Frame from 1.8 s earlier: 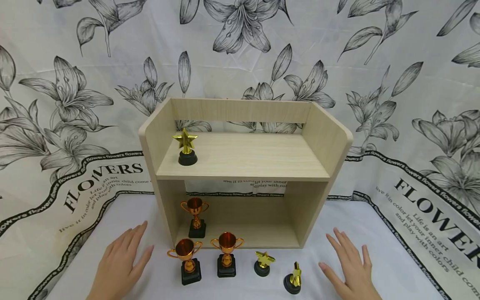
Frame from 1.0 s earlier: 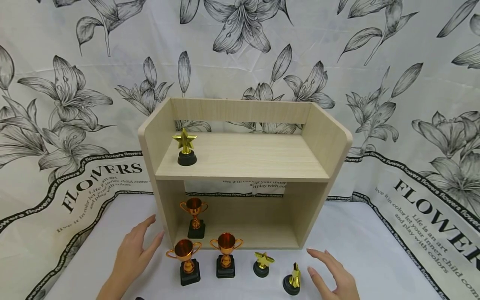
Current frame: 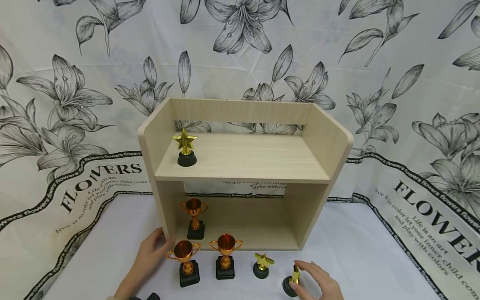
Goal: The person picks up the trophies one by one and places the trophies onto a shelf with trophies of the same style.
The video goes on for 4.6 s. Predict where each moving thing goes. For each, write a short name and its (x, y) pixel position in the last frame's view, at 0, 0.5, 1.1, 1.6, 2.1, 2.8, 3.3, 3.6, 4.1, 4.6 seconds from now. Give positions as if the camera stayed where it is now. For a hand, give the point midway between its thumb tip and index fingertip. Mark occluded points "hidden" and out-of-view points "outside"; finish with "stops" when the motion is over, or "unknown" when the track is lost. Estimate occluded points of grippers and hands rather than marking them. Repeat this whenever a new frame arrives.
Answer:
gold star trophy with black base: (294, 281) (293, 281) (293, 282) (292, 282) (291, 282) (292, 284) (293, 281) (294, 279) (296, 273) (297, 266)
right hand: (297, 270) (301, 272) (301, 273) (301, 274) (299, 274) (301, 272) (302, 269) (304, 267) (306, 260) (308, 252)

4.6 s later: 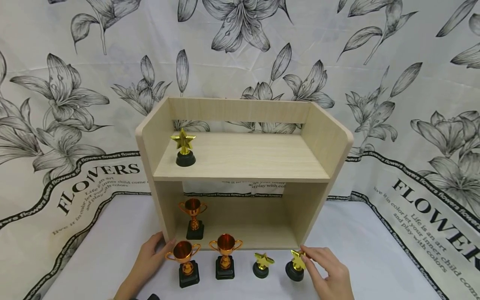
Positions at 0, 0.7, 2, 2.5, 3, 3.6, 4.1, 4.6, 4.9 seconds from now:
gold star trophy with black base: (297, 266) (295, 256) (285, 245) (283, 242) (279, 236) (281, 225) (279, 217) (274, 208) (271, 206)
right hand: (308, 251) (306, 241) (296, 231) (294, 227) (289, 221) (292, 210) (290, 199) (285, 189) (282, 186)

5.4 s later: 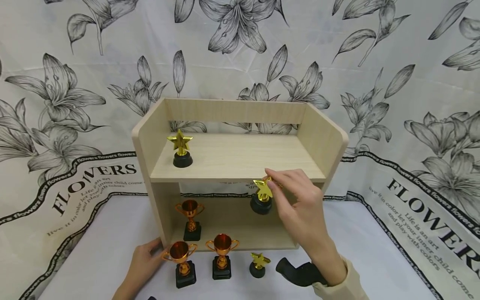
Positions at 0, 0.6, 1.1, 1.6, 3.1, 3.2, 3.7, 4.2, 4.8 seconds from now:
gold star trophy with black base: (263, 196) (256, 180) (252, 168) (248, 157) (243, 149) stops
right hand: (274, 177) (266, 159) (261, 146) (256, 137) (252, 129) (253, 131) (265, 141) (275, 155) (289, 196)

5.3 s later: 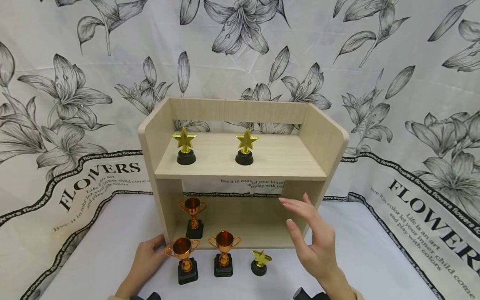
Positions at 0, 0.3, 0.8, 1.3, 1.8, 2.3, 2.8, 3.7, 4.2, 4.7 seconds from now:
right hand: (294, 211) (294, 216) (291, 217) (284, 221) (277, 229) (273, 236) (271, 240) (266, 245) (267, 248) unknown

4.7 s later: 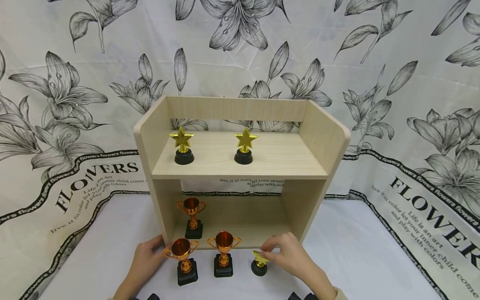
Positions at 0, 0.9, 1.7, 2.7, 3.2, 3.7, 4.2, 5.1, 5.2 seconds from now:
gold star trophy with black base: (260, 263) (260, 262) (260, 261) (262, 259) (261, 255) (261, 253) (261, 250) stops

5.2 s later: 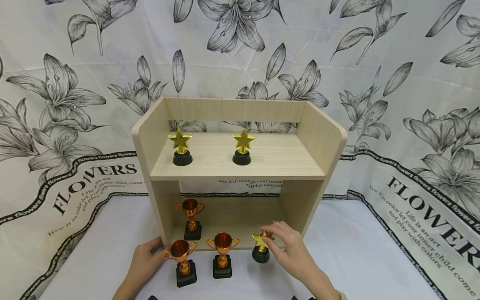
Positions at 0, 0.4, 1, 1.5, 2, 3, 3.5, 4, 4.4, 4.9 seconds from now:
gold star trophy with black base: (261, 247) (261, 247) (264, 244) (266, 242) (267, 239) (267, 235) (268, 233) (268, 232) (270, 230) (271, 228)
right hand: (267, 234) (267, 233) (270, 230) (272, 227) (273, 224) (274, 220) (274, 218) (275, 216) (275, 214) (276, 212)

